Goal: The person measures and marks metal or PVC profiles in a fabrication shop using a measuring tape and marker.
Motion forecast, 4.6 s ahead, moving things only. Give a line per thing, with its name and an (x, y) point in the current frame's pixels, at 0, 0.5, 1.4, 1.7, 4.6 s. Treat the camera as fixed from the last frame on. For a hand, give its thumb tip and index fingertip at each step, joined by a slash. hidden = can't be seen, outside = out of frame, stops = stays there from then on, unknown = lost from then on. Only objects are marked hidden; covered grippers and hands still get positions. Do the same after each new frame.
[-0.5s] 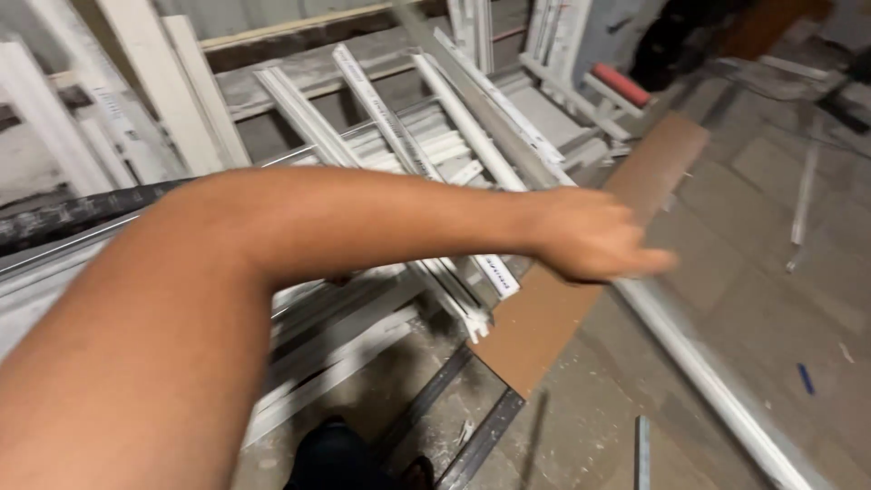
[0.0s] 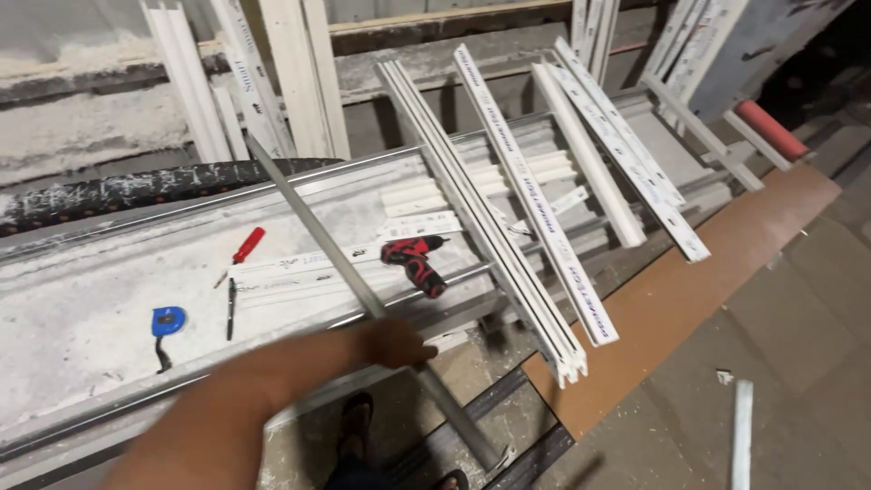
long steel channel: (361, 290) (452, 338) stops
medium steel channel: hidden (447, 302) (366, 248) (350, 264) (338, 256)
short steel channel: hidden (550, 340) (402, 255) (382, 260) (382, 260)
blue tape measure: (167, 321) (167, 321) (184, 301) (170, 326) hidden
left hand: (421, 362)/(419, 356) (411, 412)/(423, 360) (259, 311)/(230, 311) (197, 348)/(180, 338) (476, 204)/(471, 213)

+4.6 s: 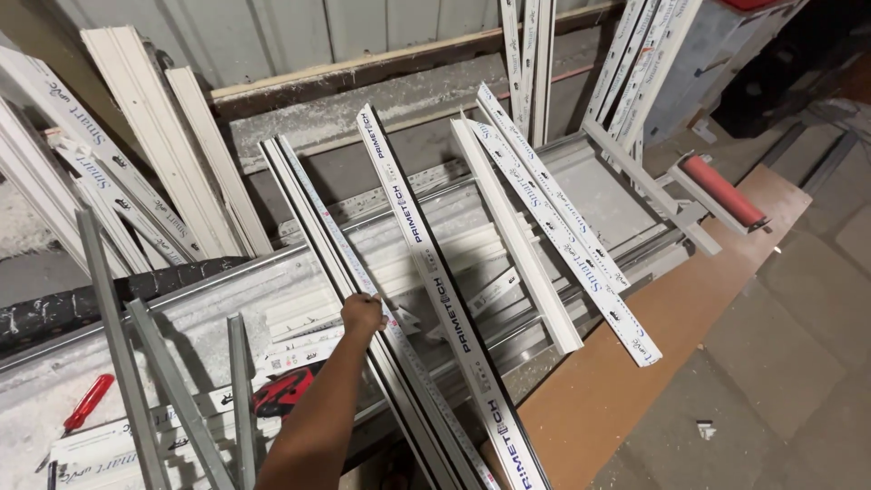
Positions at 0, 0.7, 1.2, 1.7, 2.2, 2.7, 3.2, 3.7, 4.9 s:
white multi-track PVC profile: (365, 333) (362, 323) (377, 354) (376, 368) (367, 363) (362, 365) (366, 362) (385, 332) (385, 332)
long steel channel: (124, 361) (124, 361) (124, 361) (124, 361) (124, 361) (124, 361) (124, 361) (124, 361) (209, 437)
left hand: (379, 294)/(376, 303) (365, 314)/(349, 307) (370, 337)/(357, 321) (367, 357)/(348, 340) (361, 359)/(343, 346) (358, 359)/(338, 347) (364, 358)/(342, 343) (370, 348)/(354, 342) outside

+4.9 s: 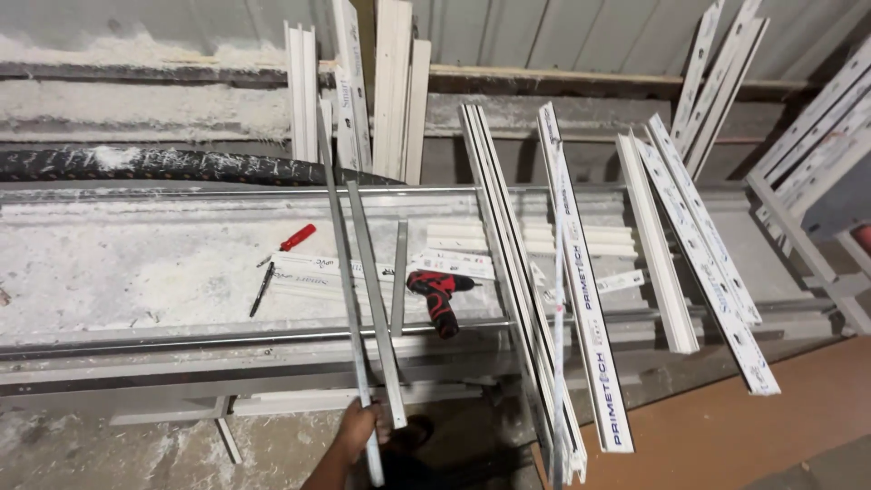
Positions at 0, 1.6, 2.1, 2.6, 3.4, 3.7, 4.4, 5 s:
long steel channel: (350, 286) (335, 247) (343, 255) stops
blue tape measure: hidden hidden hidden outside outside (436, 488) (429, 479) (427, 481)
left hand: (378, 408)/(375, 404) (358, 250)/(359, 258) (361, 267)/(359, 276) (383, 369)/(389, 364) (383, 437)/(399, 426) (384, 427)/(398, 419) (393, 444)/(392, 425) (394, 442)/(390, 424)

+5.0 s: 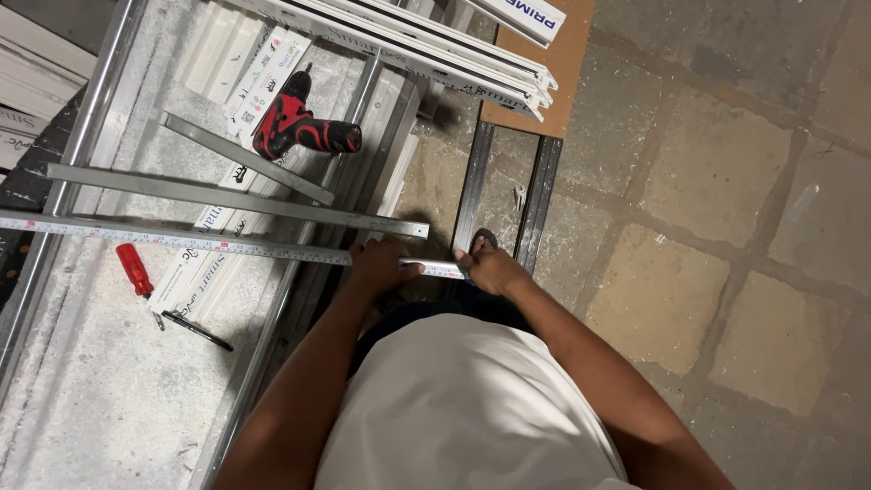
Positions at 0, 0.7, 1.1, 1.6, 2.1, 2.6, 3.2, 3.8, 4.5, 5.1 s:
long steel channel: (163, 235) (162, 224) (154, 207) (157, 213) (153, 237) (153, 237) (153, 237) (153, 237) (162, 254) (155, 255)
blue tape measure: (480, 276) (478, 279) (464, 286) (447, 291) (468, 297) stops
black marker pen: (199, 331) (199, 331) (199, 331) (199, 331) (199, 331) (173, 302) (394, 261) (471, 266) (478, 263) (467, 281)
left hand: (423, 273)/(404, 265) (413, 268)/(399, 252) (400, 269)/(392, 255) (422, 273)/(408, 265) (363, 243)/(359, 235) (200, 292)/(198, 309) (405, 263)/(420, 258) (456, 279)/(467, 278) (430, 295)/(428, 279) (430, 297)/(434, 284)
right hand: (458, 251)/(474, 265) (457, 252)/(474, 253) (450, 252)/(467, 262) (410, 236)/(430, 233) (481, 229)/(496, 226) (518, 227)/(534, 227) (412, 256)/(395, 256) (454, 252)/(443, 280) (455, 265)/(455, 266) (453, 296)/(449, 285)

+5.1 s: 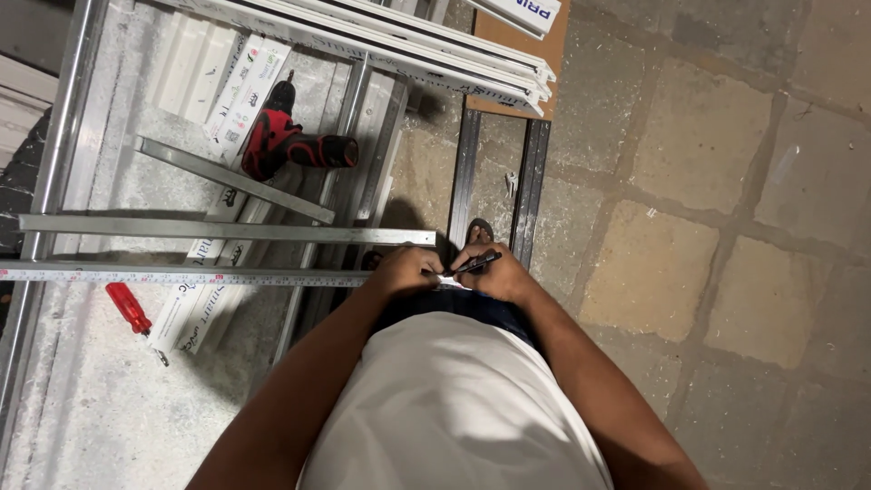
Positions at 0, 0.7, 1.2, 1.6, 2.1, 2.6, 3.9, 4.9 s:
long steel channel: (150, 272) (149, 274) (151, 268) (150, 266) (147, 270) (147, 268) (101, 270) (110, 280)
blue tape measure: (476, 280) (476, 280) (476, 280) (476, 280) (476, 280) (476, 280) (390, 291) (420, 287)
black marker pen: (474, 264) (470, 268) (472, 265) (473, 263) (471, 264) (483, 252) (378, 285) (314, 327)
left hand: (436, 284)/(438, 271) (437, 282)/(439, 272) (436, 281)/(439, 271) (437, 279)/(439, 270) (435, 280)/(439, 272) (435, 279)/(438, 270) (324, 275)/(316, 277) (294, 257)/(354, 255)
right hand: (460, 281)/(455, 270) (458, 285)/(453, 272) (461, 282)/(455, 270) (460, 281)/(455, 269) (461, 280)/(454, 268) (467, 252)/(460, 250) (371, 286)/(388, 262) (422, 258)/(428, 248)

